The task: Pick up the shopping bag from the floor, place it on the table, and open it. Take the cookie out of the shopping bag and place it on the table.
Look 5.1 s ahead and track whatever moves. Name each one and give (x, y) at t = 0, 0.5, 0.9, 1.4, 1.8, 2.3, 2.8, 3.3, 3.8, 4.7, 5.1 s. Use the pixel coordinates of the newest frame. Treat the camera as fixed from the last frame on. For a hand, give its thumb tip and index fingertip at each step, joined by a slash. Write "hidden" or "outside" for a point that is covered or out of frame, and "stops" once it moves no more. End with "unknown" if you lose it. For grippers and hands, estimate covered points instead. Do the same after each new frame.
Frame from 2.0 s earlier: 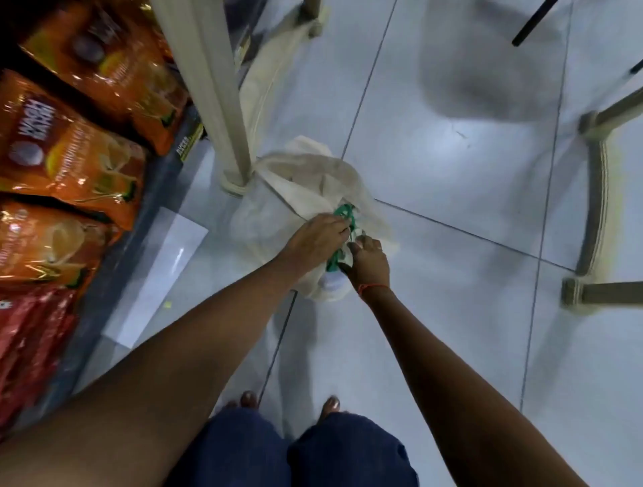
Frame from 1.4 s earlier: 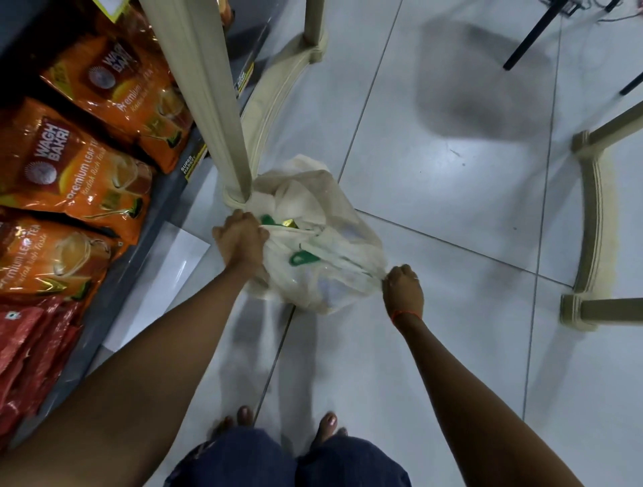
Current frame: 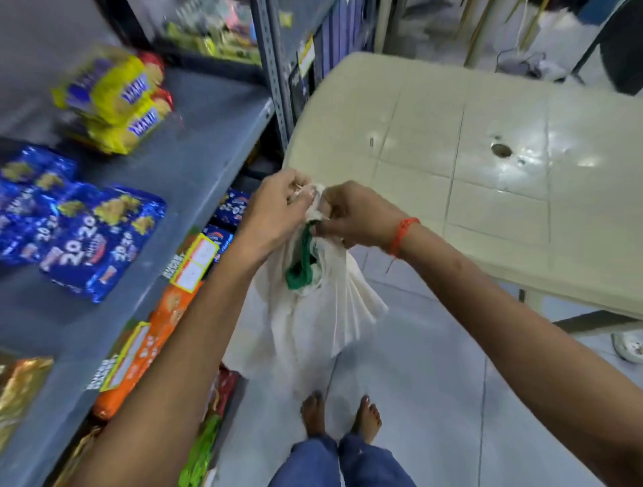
white cloth shopping bag with green handles: (306, 296) (287, 127) (357, 66) outside (368, 92) (366, 112) (365, 115) (371, 114) (375, 130) (369, 115) (368, 116)
left hand: (314, 189)/(311, 189) outside outside outside (337, 37)/(341, 33) (349, 114)/(340, 97) (326, 117)/(327, 110) (354, 131)/(342, 103) (338, 154)/(329, 159) (338, 73)/(333, 70) (365, 96)/(360, 82)
right hand: (311, 228)/(327, 224) outside outside outside (391, 64)/(400, 53) (379, 125)/(381, 104) (396, 126)/(394, 124) (385, 131)/(385, 132) (432, 162)/(439, 158) (401, 94)/(405, 83) (419, 38)/(415, 38)

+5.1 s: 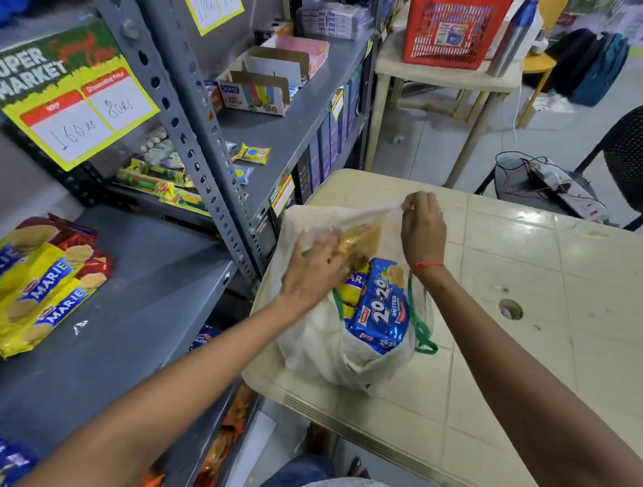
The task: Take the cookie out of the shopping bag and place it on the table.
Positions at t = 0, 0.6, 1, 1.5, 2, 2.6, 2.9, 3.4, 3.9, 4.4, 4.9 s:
white cloth shopping bag with green handles: (344, 299) (335, 282) (341, 291) stops
gold KrackJack biscuit pack: (360, 244) (360, 244) (343, 256) (349, 276) (460, 317) (476, 358) stops
blue 20-20 cookie pack: (381, 304) (381, 304) (381, 304) (381, 304) (381, 304) (381, 304) (381, 304) (373, 297) (353, 305) (498, 340) (553, 384)
left hand: (342, 268)/(337, 247) (284, 224)/(291, 211) (356, 258)/(341, 247) (335, 258)/(330, 264) (444, 298)/(433, 283) (454, 332)/(461, 328) (370, 287)/(353, 272) (371, 281)/(359, 285) (340, 314)/(339, 304) (493, 353)/(494, 342) (544, 402)/(547, 375)
right hand: (407, 214)/(402, 210) (377, 239)/(373, 223) (361, 236)/(375, 241) (355, 273)/(359, 280) (469, 316)/(469, 310) (481, 334)/(482, 329) (402, 302)/(396, 309) (381, 309)/(390, 317) (368, 311)/(373, 304) (504, 328)/(515, 327) (558, 383)/(573, 377)

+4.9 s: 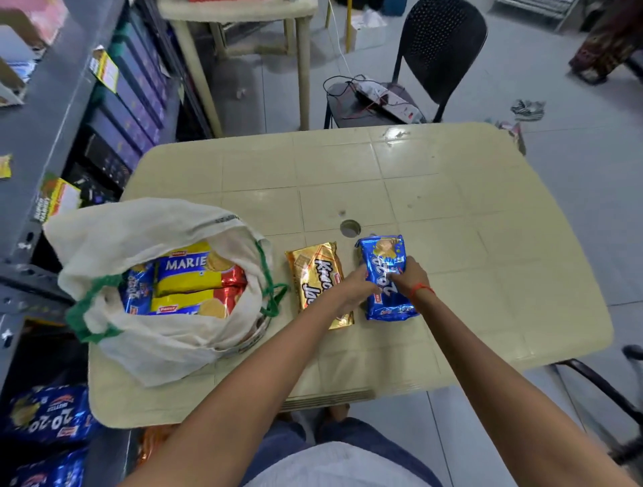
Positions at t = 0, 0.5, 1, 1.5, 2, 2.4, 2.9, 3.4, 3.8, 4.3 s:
white cloth shopping bag with green handles: (166, 286) (166, 286) (166, 286) (166, 286) (166, 286) (166, 286) (166, 286) (166, 286) (166, 294) (141, 277)
yellow Marie biscuit pack: (196, 303) (196, 303) (205, 301) (203, 304) (183, 271) (248, 217) (303, 192) (307, 202) stops
left hand: (378, 298)/(380, 274) (222, 268)/(225, 257) (192, 319)/(148, 297) (189, 325)/(146, 288) (175, 299)/(166, 260) (238, 218)/(231, 211) (294, 198)/(289, 195) (246, 224)/(248, 233) (133, 280)/(128, 243) (66, 250)/(70, 209)
right hand: (390, 276)/(402, 265) (251, 258)/(248, 254) (202, 324)/(228, 298) (195, 310)/(219, 294) (176, 282)/(183, 241) (263, 213)/(276, 213) (317, 203)/(318, 195) (257, 222)/(252, 220) (179, 258)/(163, 232) (117, 244)/(114, 208)

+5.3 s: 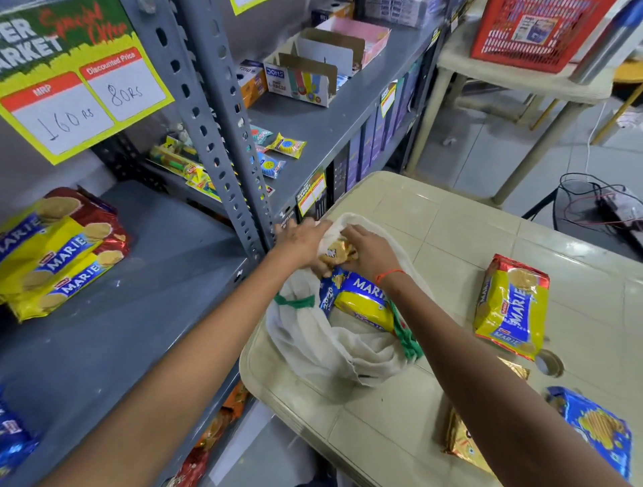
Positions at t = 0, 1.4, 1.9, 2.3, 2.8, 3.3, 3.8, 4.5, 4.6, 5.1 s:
white cloth shopping bag with green handles: (344, 303) (360, 346) (356, 342) (364, 345) stops
gold KrackJack biscuit pack: (339, 253) (341, 321) (337, 318) (348, 350) (474, 363) (590, 335) (587, 343) stops
blue 20-20 cookie pack: (329, 291) (329, 291) (329, 291) (329, 291) (329, 291) (329, 291) (329, 291) (325, 373) (325, 372) (348, 377)
left hand: (324, 272)/(326, 226) (325, 365)/(315, 330) (316, 394)/(303, 319) (339, 341)/(336, 342) (487, 368)/(472, 352) (592, 355)/(590, 336) (424, 340)/(422, 331) (323, 411)/(303, 381) (325, 398)/(311, 376) (338, 363)/(331, 373)
right hand: (343, 267)/(344, 241) (326, 341)/(364, 306) (315, 340)/(357, 308) (350, 347)/(363, 348) (501, 357)/(518, 368) (617, 363)/(613, 346) (452, 334)/(444, 333) (328, 394)/(334, 376) (322, 384)/(333, 384) (354, 362)/(369, 374)

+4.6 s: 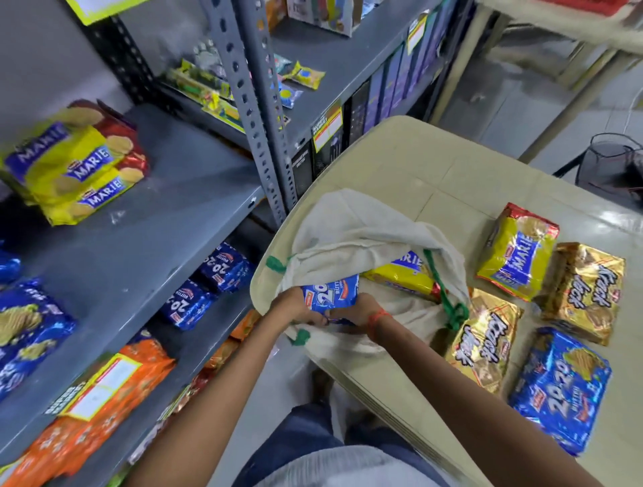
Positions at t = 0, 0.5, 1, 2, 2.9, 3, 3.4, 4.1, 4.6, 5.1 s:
blue 20-20 cookie pack: (330, 296) (351, 296) (523, 321) outside outside outside outside outside outside outside
yellow Marie biscuit pack: (406, 273) (406, 273) (406, 273) (406, 273) (405, 261) (405, 264) (397, 278) (556, 282) outside outside
left hand: (328, 318)/(316, 300) (343, 284)/(335, 291) (543, 345)/(519, 309) (588, 376)/(591, 364) (385, 237)/(385, 231) (391, 235)/(381, 243) (401, 249)/(378, 243) (527, 291)/(554, 257) outside (640, 405)/(638, 385)
right hand: (326, 306)/(336, 308) (357, 282)/(370, 295) (555, 331)/(555, 327) (601, 379)/(617, 379) (390, 288)/(390, 296) (384, 281)/(383, 277) (390, 272)/(370, 285) (543, 296)/(540, 290) outside outside

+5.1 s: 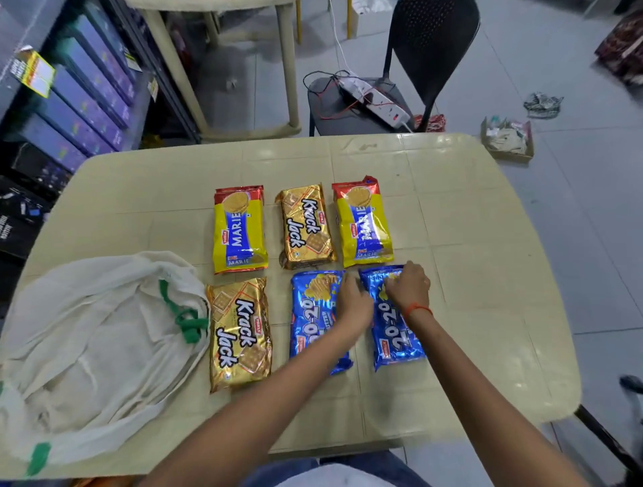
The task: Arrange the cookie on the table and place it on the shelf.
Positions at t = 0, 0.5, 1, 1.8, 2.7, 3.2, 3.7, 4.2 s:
gold KrackJack biscuit pack: (239, 332) (239, 332) (239, 332) (251, 265) (298, 221) stops
blue 20-20 cookie pack: (394, 316) (367, 306) (312, 322) (318, 323) stops
yellow Marie biscuit pack: (363, 221) (363, 221) (363, 221) (363, 221) (359, 217) (363, 213) (263, 166) (222, 219)
left hand: (359, 294)/(360, 276) (341, 316)/(351, 304) (284, 317)/(287, 306) (225, 263)/(228, 261) (327, 201)/(327, 198) (369, 224)/(360, 218) (257, 187)/(246, 178) (223, 228)/(222, 224)
right hand: (387, 278)/(407, 267) (364, 282)/(380, 272) (310, 293)/(326, 264) (254, 269)/(259, 259) (354, 202)/(365, 187) (371, 219)/(382, 212) (273, 193)/(288, 173) (239, 231)/(251, 215)

